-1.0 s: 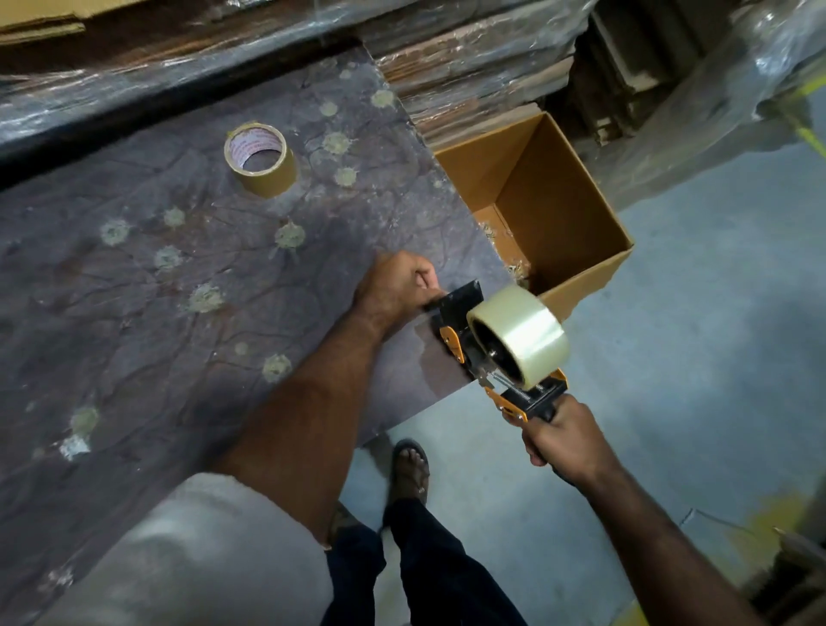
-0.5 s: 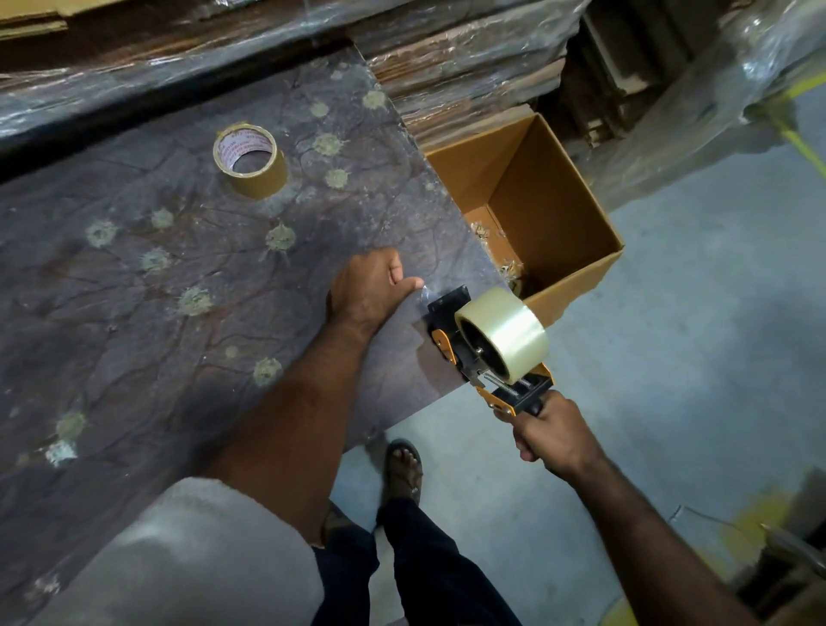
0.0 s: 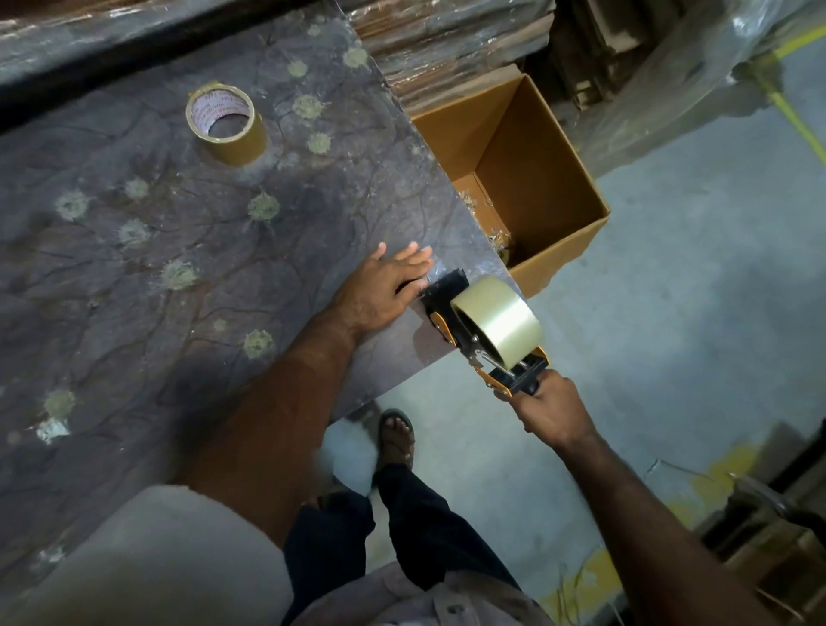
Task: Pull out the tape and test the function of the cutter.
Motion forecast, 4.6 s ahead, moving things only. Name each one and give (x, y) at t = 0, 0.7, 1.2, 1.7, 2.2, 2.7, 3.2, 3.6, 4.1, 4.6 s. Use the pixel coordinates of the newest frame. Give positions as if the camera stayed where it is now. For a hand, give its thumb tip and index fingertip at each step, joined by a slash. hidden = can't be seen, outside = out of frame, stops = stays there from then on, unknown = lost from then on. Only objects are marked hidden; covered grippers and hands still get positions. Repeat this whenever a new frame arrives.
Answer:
orange and black tape dispenser with clear tape roll: (484, 336) (519, 368) (519, 369) (504, 379) (502, 378) (515, 425) (518, 349) (379, 263) (315, 183) (321, 161)
left hand: (417, 281)/(430, 257) (458, 294)/(435, 246) (461, 300)/(435, 244) (462, 304)/(437, 244) (461, 302)/(437, 243) (460, 300)/(437, 247) (377, 294)/(349, 272) (186, 309)/(177, 301) (172, 292)/(168, 296) (193, 279)/(185, 264)
right hand: (498, 389)/(512, 396) (524, 434)/(526, 437) (520, 440)/(530, 440) (515, 437)/(510, 443) (504, 428)/(504, 432) (487, 496)/(508, 510) (465, 404)/(487, 431) (354, 339)/(365, 362) (336, 261)/(368, 240) (341, 238)/(369, 212)

